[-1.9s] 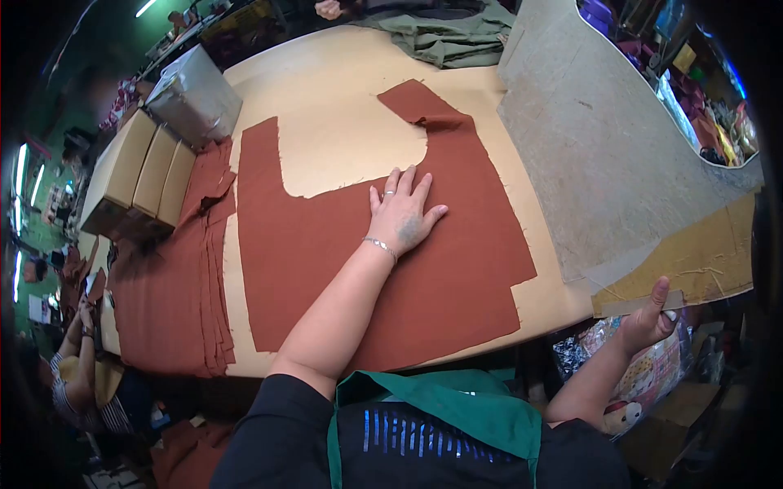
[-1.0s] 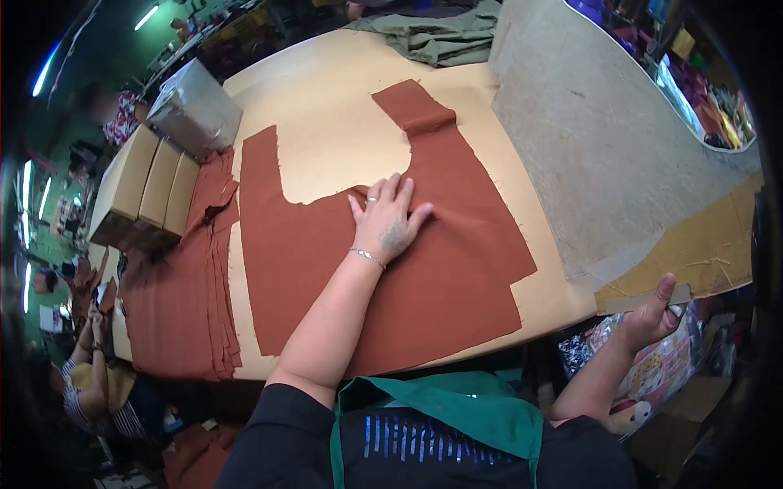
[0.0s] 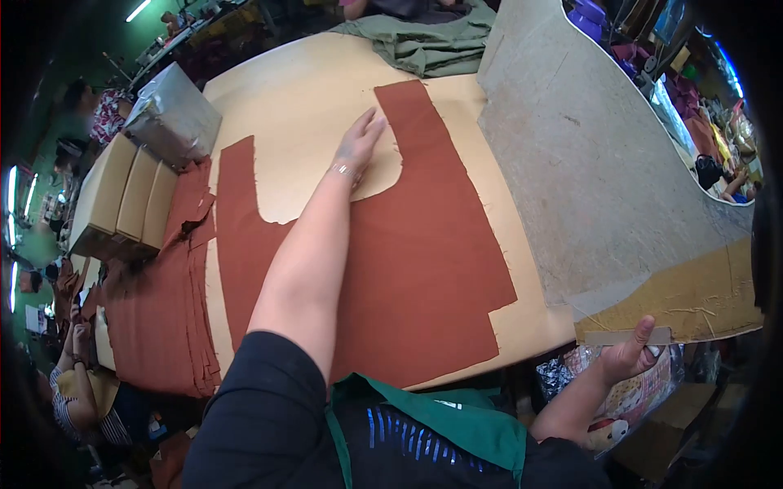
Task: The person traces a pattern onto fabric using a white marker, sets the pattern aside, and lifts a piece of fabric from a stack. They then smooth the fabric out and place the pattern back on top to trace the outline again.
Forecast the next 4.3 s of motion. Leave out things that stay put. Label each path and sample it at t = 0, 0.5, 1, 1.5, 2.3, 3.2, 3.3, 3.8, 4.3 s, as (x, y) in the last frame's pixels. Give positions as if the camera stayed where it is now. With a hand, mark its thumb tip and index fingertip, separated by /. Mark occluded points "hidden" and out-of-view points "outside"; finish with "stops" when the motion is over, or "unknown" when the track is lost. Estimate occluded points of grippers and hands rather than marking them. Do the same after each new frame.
rust-red U-shaped fabric piece: (385, 275) (365, 276) (372, 271) (363, 263) (372, 261) (351, 264) (343, 270) (327, 282) (274, 213)
grey pattern template with yellow taped edge: (599, 196) (573, 167) (563, 172) (573, 191) (575, 167) (549, 180) (531, 192) (525, 227) (349, 323)
white marker pen: hidden hidden (665, 363) (682, 371) (696, 373) (691, 368) (685, 367) (684, 364) (560, 274)
left hand: (383, 120)/(376, 107) (238, 271)/(218, 260) (232, 248)/(218, 234) (230, 220)/(208, 216) (247, 166)/(231, 158) (226, 256)/(205, 247) (235, 280)/(218, 278) (241, 317)/(214, 293) (201, 318)/(202, 292)
right hand: (651, 322)/(665, 312) (637, 299)/(640, 291) (666, 333)/(678, 317) (684, 347)/(684, 330) (700, 350)/(699, 327) (690, 348)/(689, 328) (687, 345)/(693, 323) (681, 353)/(676, 326) (534, 269)/(526, 269)

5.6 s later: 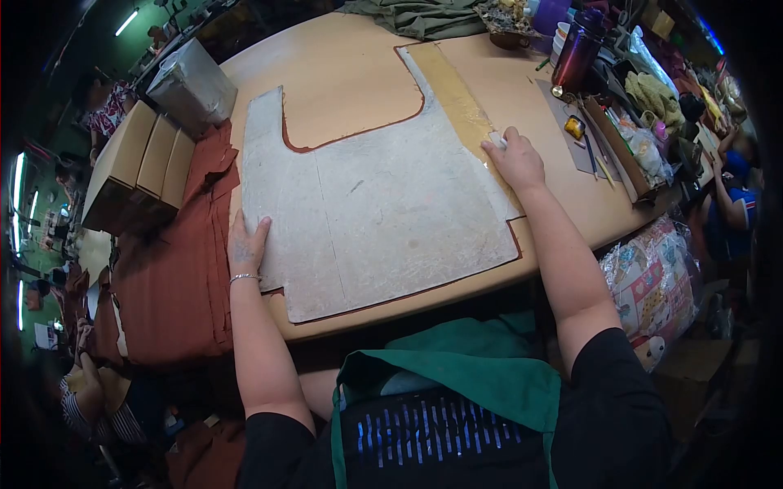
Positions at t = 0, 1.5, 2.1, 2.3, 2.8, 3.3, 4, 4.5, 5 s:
white marker pen: (499, 141) (498, 141) (499, 141) (510, 144) (507, 145) (509, 145) (512, 145) stops
left hand: (267, 218)/(239, 209) (272, 223)/(239, 211) (272, 222)/(244, 216) (273, 220)/(252, 213) (271, 219)/(244, 208) (263, 221)/(243, 207) (254, 229)/(246, 217) stops
right hand: (486, 145)/(507, 139) (484, 142)/(507, 139) (487, 144)/(506, 142) (497, 158)/(505, 143) (493, 157)/(504, 138) (492, 158)/(503, 140) (498, 156)/(508, 145) (504, 156)/(505, 150) (501, 162)/(505, 150)

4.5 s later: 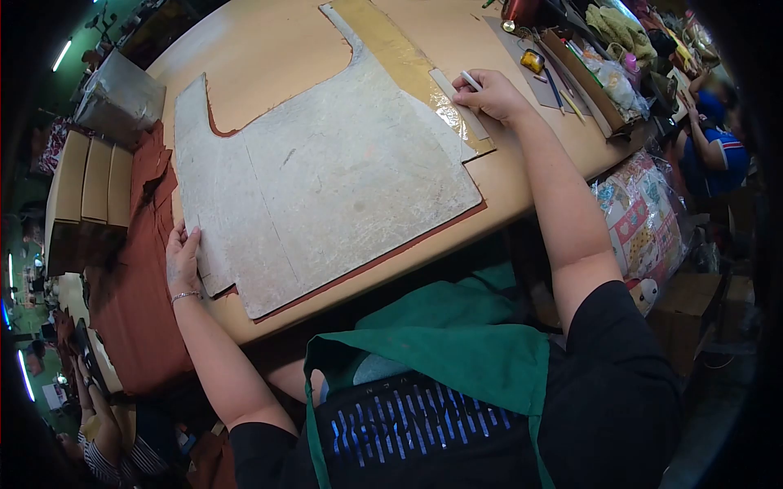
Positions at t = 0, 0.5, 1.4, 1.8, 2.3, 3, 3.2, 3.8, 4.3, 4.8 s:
grey pattern template with yellow taped edge: (328, 180) (326, 180) (311, 174) (313, 172) (315, 172) (328, 182) stops
left hand: (196, 229)/(190, 219) (202, 228)/(184, 218) (208, 232)/(180, 223) (212, 235)/(183, 222) stops

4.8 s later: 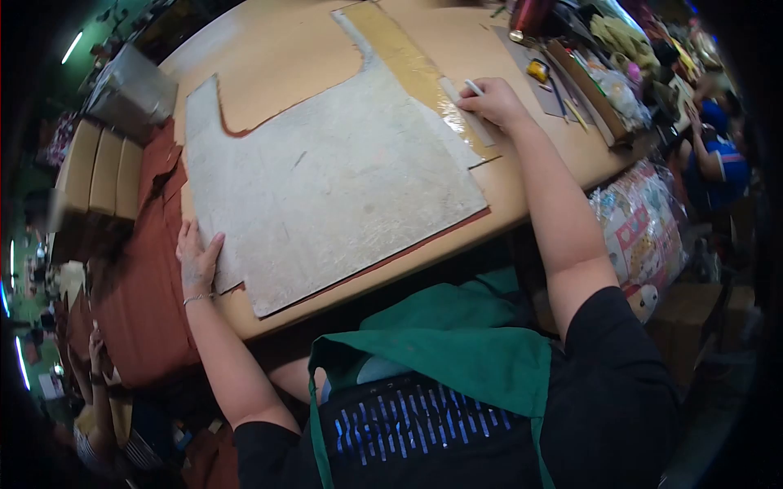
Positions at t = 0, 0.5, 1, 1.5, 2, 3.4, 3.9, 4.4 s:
white marker pen: (475, 88) (473, 94) (471, 94) (471, 94) (491, 84) (288, 221) (220, 283) (220, 285)
left hand: (221, 236)/(194, 219) (222, 236)/(192, 224) (222, 247)/(194, 221) (221, 258)/(204, 243) (220, 271)/(203, 255) (213, 278)/(196, 253) stops
right hand: (461, 105)/(464, 99) (455, 99)/(466, 98) (455, 97)/(466, 98) (455, 96)/(467, 99) (483, 77)/(479, 85) (279, 220)/(280, 222) (216, 294)/(219, 286) (215, 298)/(220, 291)

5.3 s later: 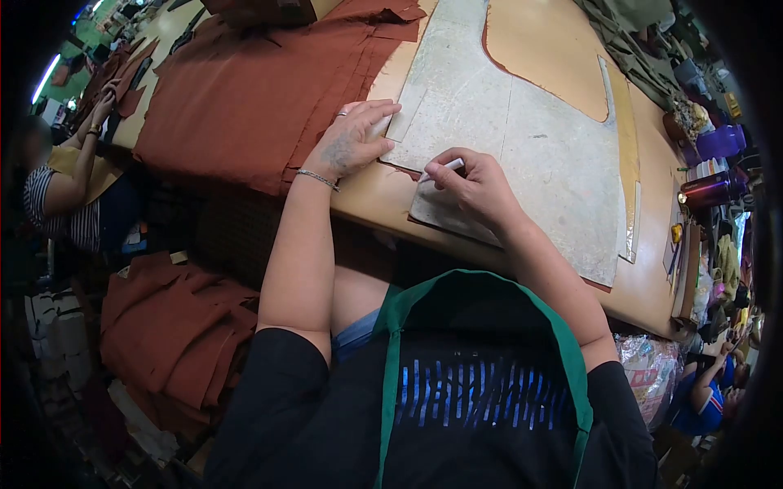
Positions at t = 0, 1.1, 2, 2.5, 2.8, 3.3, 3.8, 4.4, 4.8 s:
white marker pen: (443, 170) (557, 260) (643, 282) (615, 240) (608, 240) (551, 93) (386, 103) (436, 3) (435, 14)
left hand: (393, 149)/(399, 109) (417, 193)/(406, 134) (574, 288)/(589, 267) (513, 117)/(515, 99) (507, 82)/(503, 63) (506, 77)/(500, 65) (503, 76)/(495, 61) (512, 68)/(497, 53) (515, 77)/(495, 45)
right hand: (431, 167)/(430, 174) (551, 264)/(554, 261) (642, 276)/(640, 277) (614, 236)/(611, 237) (609, 234)/(605, 236) (545, 86)/(540, 90) (373, 109)/(394, 113) (430, 0)/(441, 10) (433, 17)/(446, 10)

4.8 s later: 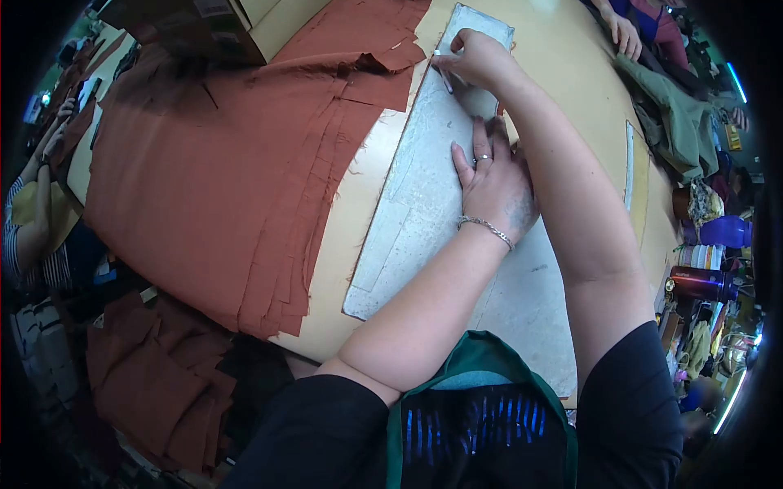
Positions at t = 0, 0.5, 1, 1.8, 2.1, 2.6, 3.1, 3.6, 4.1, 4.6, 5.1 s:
white marker pen: (439, 56) (363, 157) (374, 165) outside (485, 6) outside (486, 5) (534, 34) (526, 89) (554, 177) (629, 221)
left hand: (532, 184)/(518, 131) (513, 172)/(502, 126) (535, 180)/(518, 141) (529, 176)/(521, 150) (503, 146)/(503, 121) (492, 89)/(487, 57) (492, 89)/(488, 58) (492, 85)/(489, 60) (485, 79)/(492, 68) stops
right hand: (435, 63)/(456, 49) (353, 158)/(371, 155) (358, 159)/(381, 148) outside outside/(494, 9) outside (486, 0)/(484, 0) (534, 30)/(536, 28) (524, 91)/(526, 87) (554, 181)/(553, 177) (633, 214)/(628, 221)

